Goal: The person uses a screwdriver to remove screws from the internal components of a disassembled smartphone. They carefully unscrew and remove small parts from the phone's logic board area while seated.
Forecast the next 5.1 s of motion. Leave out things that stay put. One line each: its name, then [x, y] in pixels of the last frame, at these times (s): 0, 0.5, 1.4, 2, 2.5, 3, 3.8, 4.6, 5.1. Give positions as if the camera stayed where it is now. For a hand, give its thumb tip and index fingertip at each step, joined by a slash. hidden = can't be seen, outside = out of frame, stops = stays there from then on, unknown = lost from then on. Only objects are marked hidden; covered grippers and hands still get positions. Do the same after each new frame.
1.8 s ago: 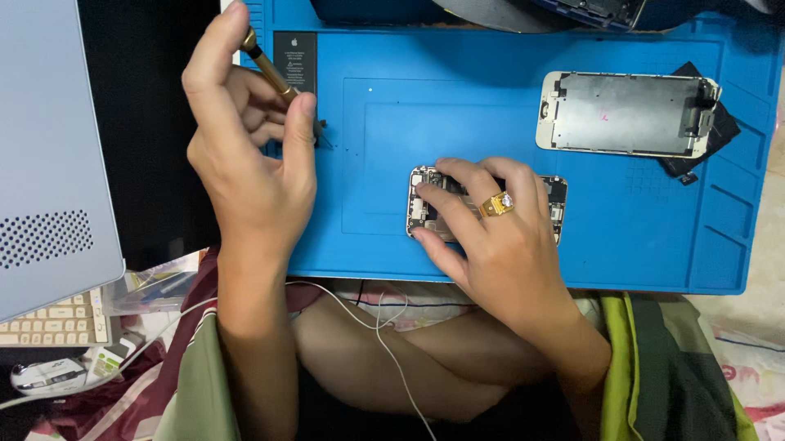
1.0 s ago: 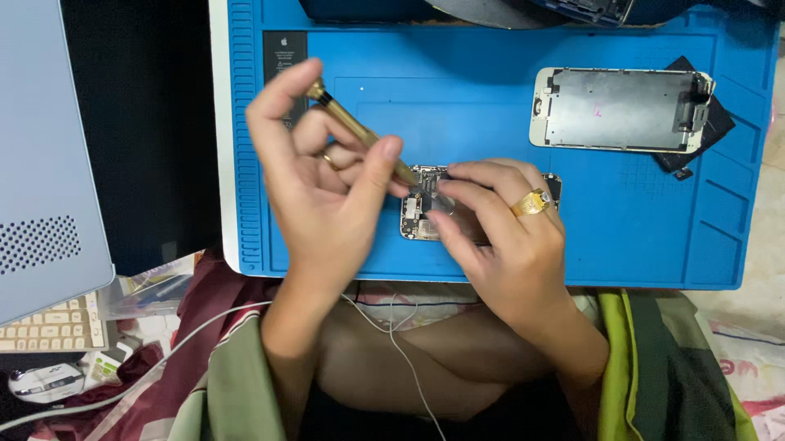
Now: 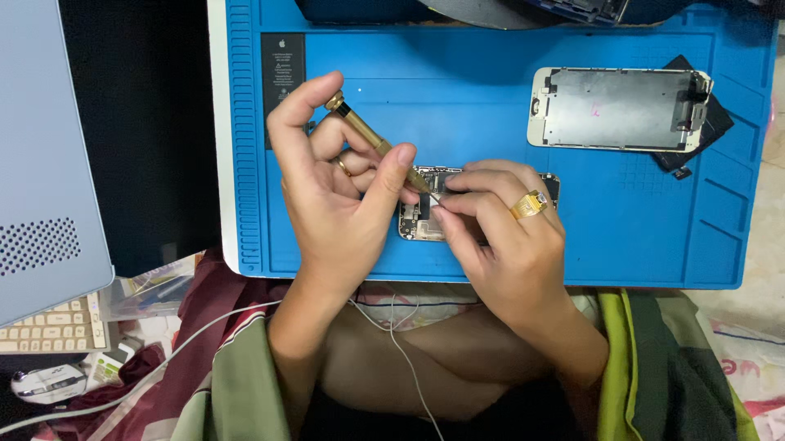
gold precision screwdriver: [379, 145] [379, 144] [371, 148] [372, 158] [387, 168] [388, 158] [413, 170] [387, 167] [399, 168]
left hand: [407, 148]/[333, 84] [405, 147]/[332, 83] [404, 150]/[328, 96] [394, 155]/[353, 133] [409, 160]/[379, 144] [419, 166]/[401, 158] [409, 166]/[412, 165] [408, 171]/[380, 157] [410, 180]/[395, 160]
right hand: [439, 199]/[452, 206] [440, 199]/[453, 209] [406, 224]/[435, 177] [399, 241]/[422, 185] [399, 238]/[423, 183] [397, 235]/[425, 183] [398, 234]/[420, 180] stops

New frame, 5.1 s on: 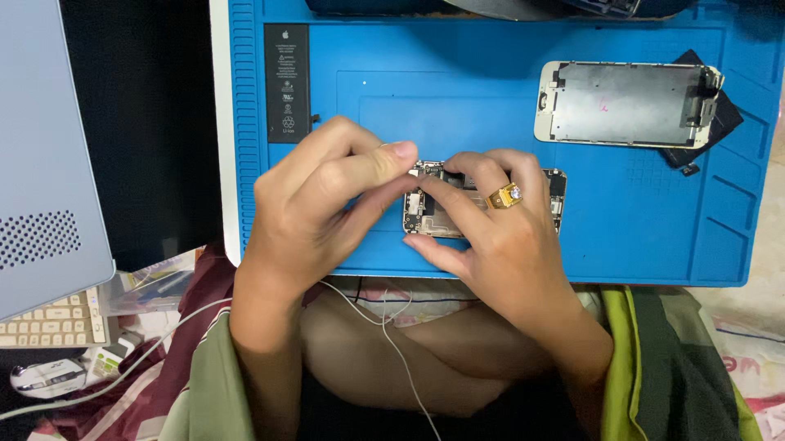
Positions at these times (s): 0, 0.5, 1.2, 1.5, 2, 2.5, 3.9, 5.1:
gold precision screwdriver: [406, 162] [404, 162] [402, 163] [401, 162] hidden hidden [395, 162] [361, 137]
left hand: [416, 174]/[403, 153] [413, 180]/[417, 168] [405, 175]/[394, 150] [399, 174]/[397, 145] [418, 174]/[407, 148] [407, 188]/[434, 180] [413, 173]/[389, 141] [392, 156]/[319, 94]

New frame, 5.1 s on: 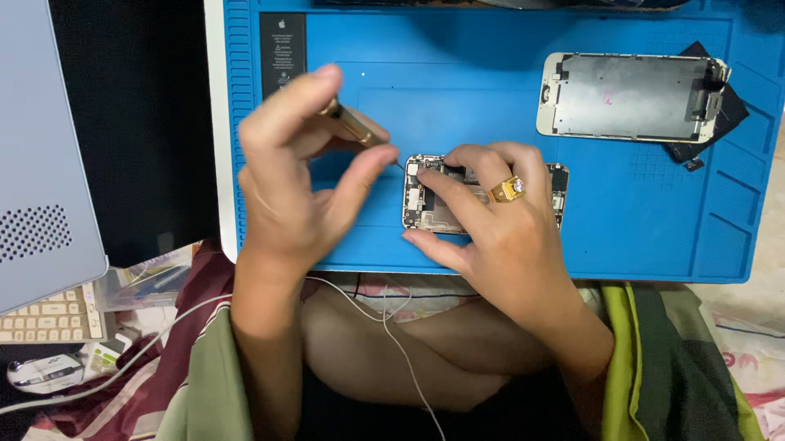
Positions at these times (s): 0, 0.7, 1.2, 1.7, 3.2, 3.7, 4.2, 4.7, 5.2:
gold precision screwdriver: [359, 130] [387, 141] [391, 150] [395, 155] [362, 152] [361, 149] [234, 81] [270, 90] [301, 101]
left hand: [391, 150]/[316, 86] [407, 163]/[371, 104] [414, 164]/[379, 121] [410, 160]/[381, 133] [391, 173]/[333, 129] [387, 167]/[332, 122] [259, 81]/[225, 57] [293, 91]/[257, 69] [316, 102]/[291, 77]

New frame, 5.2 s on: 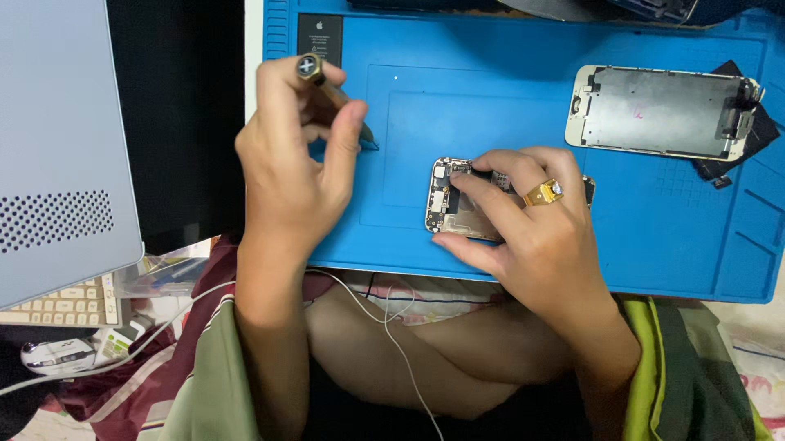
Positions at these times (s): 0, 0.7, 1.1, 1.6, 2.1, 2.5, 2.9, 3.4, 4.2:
gold precision screwdriver: [340, 102] [418, 150] [421, 152] [421, 152] [424, 152] [426, 153] [427, 154] [396, 151] [419, 151]
left hand: [355, 103]/[332, 78] [433, 150]/[405, 131] [439, 151]/[409, 132] [439, 151]/[409, 133] [441, 151]/[413, 132] [442, 153]/[416, 133] [446, 160]/[419, 134] [427, 161]/[380, 102] [432, 162]/[400, 128]
right hand: [430, 232]/[460, 179] [464, 198]/[481, 189] [469, 193]/[488, 205] [468, 195]/[489, 208] [467, 194]/[489, 206] [469, 192]/[490, 207] [468, 191]/[490, 203] [436, 223]/[463, 178] [429, 233]/[452, 175]

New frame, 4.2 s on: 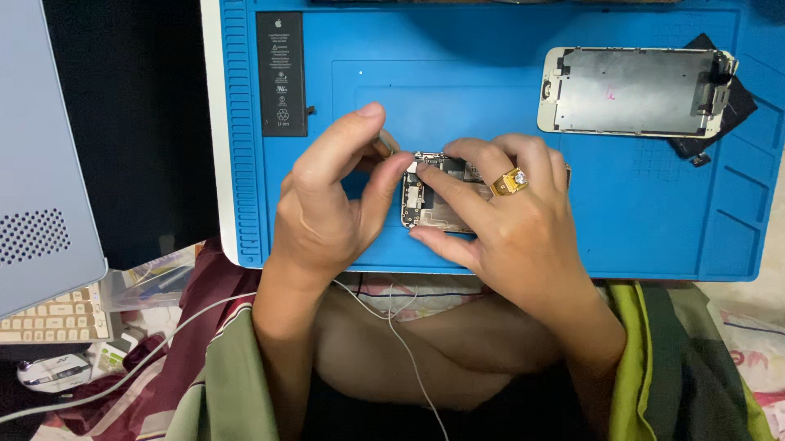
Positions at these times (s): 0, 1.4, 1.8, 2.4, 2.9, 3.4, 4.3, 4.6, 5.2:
gold precision screwdriver: [384, 146] hidden hidden [418, 159] [255, 89] [289, 74] [384, 135] [388, 139] [357, 130]
tiny silver screw: [361, 72] [361, 72] [361, 72] [361, 72] [361, 72] [356, 72] [445, 181] [448, 185] hidden
left hand: [401, 156]/[360, 124] [416, 169]/[401, 158] [425, 165]/[418, 158] [415, 165]/[418, 144] [276, 87]/[156, 33] [300, 72]/[253, 55] [393, 135]/[339, 77] [399, 137]/[346, 81] [369, 130]/[312, 75]
right hand: [405, 228]/[423, 168] [405, 224]/[423, 166] [404, 222]/[428, 173] [406, 224]/[427, 168] [411, 227]/[420, 168] [409, 219]/[424, 168] [444, 179]/[456, 176] [446, 177]/[457, 185] [445, 179]/[463, 187]

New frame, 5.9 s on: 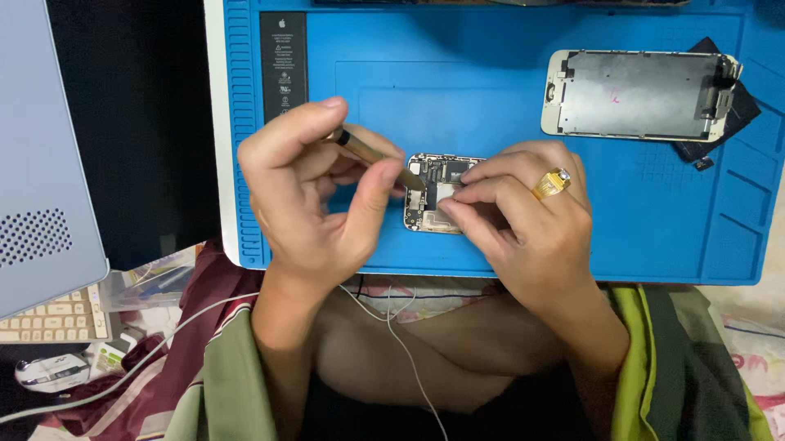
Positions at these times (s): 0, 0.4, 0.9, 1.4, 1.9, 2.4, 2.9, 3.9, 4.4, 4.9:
gold precision screwdriver: [378, 160] [396, 166] [398, 164] [403, 166] [400, 165] [400, 165] [402, 172] [390, 170] hidden hidden
left hand: [391, 163]/[329, 115] [413, 174]/[358, 124] [415, 172]/[361, 123] [418, 173]/[366, 125] [415, 170]/[360, 124] [416, 172]/[362, 126] [418, 178]/[365, 134] [407, 176]/[371, 150] [422, 177]/[404, 158] [430, 186]/[415, 183]
right hand: [439, 191]/[465, 199] [436, 197]/[464, 203] [433, 197]/[461, 205] [436, 198]/[464, 204] [436, 196]/[464, 204] [436, 196]/[464, 204] [422, 215]/[453, 172] [425, 201]/[435, 186] stops

